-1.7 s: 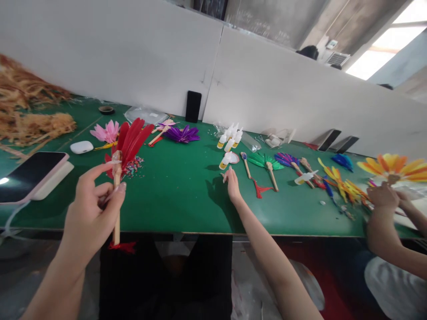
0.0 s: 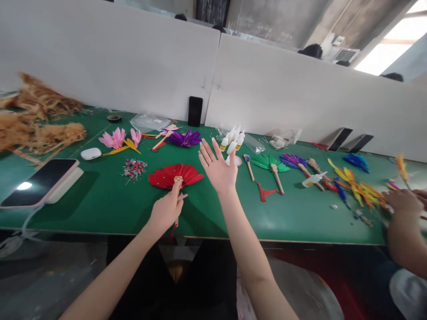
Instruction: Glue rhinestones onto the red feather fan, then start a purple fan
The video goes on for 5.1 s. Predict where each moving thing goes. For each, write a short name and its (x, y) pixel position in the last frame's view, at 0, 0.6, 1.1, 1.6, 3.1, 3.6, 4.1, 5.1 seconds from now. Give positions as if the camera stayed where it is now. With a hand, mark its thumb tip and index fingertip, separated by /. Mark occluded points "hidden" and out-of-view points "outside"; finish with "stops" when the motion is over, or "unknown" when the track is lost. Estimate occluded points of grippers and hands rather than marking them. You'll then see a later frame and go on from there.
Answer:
red feather fan: (177, 180) (183, 180) (172, 182) (172, 182) (198, 159) (201, 160) (203, 173) (199, 185)
pink tweezers: (183, 196) (195, 199) (166, 195) (128, 170) (187, 204) (191, 208) (177, 145) (199, 145)
left hand: (179, 199)/(180, 181) (190, 200)/(194, 183) (164, 178)/(173, 179) (123, 155)/(132, 155) (194, 199)/(190, 210) (198, 206)/(194, 217) (180, 148)/(182, 151) (210, 155)/(203, 154)
right hand: (234, 149)/(214, 141) (228, 146)/(208, 137) (201, 145)/(178, 141) (170, 142)/(147, 145) (192, 179)/(196, 194) (199, 173)/(196, 171) (196, 188)/(195, 187) (192, 198)/(188, 200)

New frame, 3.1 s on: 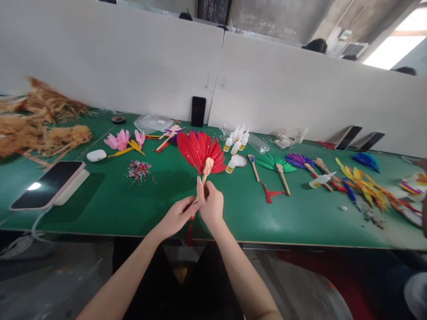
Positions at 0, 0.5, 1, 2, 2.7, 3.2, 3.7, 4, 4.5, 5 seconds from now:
red feather fan: (206, 163) (209, 165) (211, 178) (204, 188) stops
pink tweezers: (192, 206) (197, 211) (183, 148) (205, 147) (201, 150) (207, 148) (204, 144) (203, 154) (204, 152) (204, 149)
left hand: (200, 202)/(196, 212) (204, 208)/(200, 220) (187, 151)/(188, 153) (216, 157)/(208, 156) (207, 156)/(198, 161) (204, 157)/(204, 162) (209, 148)/(204, 157) (211, 161)/(200, 164) unknown
right hand: (198, 181)/(202, 197) (205, 176)/(201, 173) (202, 191)/(200, 190) (198, 202)/(194, 204) (199, 204)/(196, 207) (198, 207)/(193, 209) (200, 202)/(197, 205) (198, 203)/(194, 203) (197, 204)/(194, 205) (198, 207)/(194, 206)

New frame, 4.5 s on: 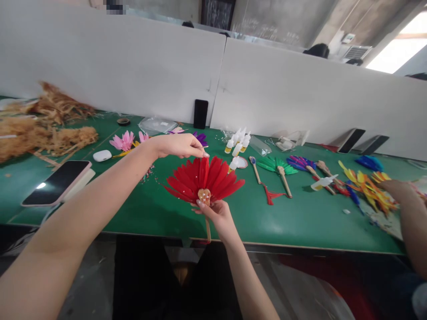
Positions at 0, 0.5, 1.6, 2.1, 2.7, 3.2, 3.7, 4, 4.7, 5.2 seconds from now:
red feather fan: (204, 188) (205, 190) (207, 184) (209, 177) (200, 184) stops
pink tweezers: (205, 152) (205, 150) (203, 138) (194, 221) (191, 219) (169, 192) (233, 140) (246, 147) (250, 152) (244, 148)
right hand: (198, 202)/(195, 204) (199, 205)/(195, 204) (203, 194)/(199, 195) (203, 182)/(201, 182) (217, 196)/(213, 199) (267, 149)/(255, 154) (261, 154)/(255, 157) (262, 154)/(255, 157) (264, 156)/(256, 159) (254, 155)/(250, 159)

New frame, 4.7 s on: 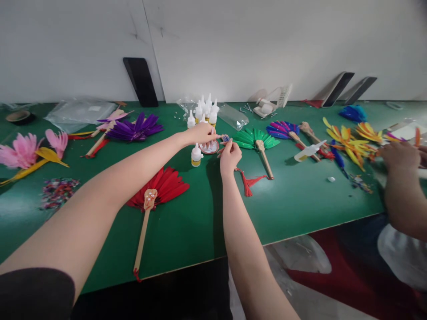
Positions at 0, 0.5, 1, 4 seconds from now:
pink tweezers: (212, 136) (203, 133) (203, 135) hidden
left hand: (220, 138)/(213, 144) (212, 133)/(202, 143) (212, 137)/(202, 143) unknown
right hand: (232, 138)/(222, 145) (218, 140)/(216, 146) (218, 141)/(216, 147) unknown

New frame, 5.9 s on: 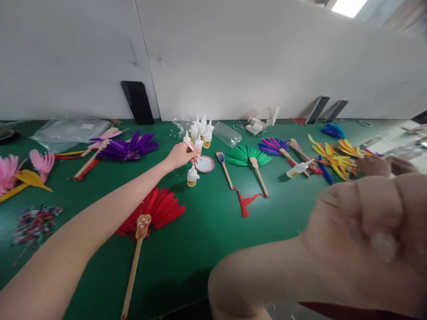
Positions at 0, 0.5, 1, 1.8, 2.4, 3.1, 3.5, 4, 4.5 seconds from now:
pink tweezers: (191, 148) (200, 151) (200, 153) (197, 137) (200, 147) (201, 149) (200, 147) (200, 149) (194, 142)
left hand: (200, 153)/(198, 158) (212, 155)/(202, 160) (211, 154)/(203, 159) (207, 130)/(202, 144) (208, 151)/(205, 157) (208, 153)/(203, 160) (208, 152)/(204, 159) (207, 155)/(202, 161) (203, 145)/(201, 151)

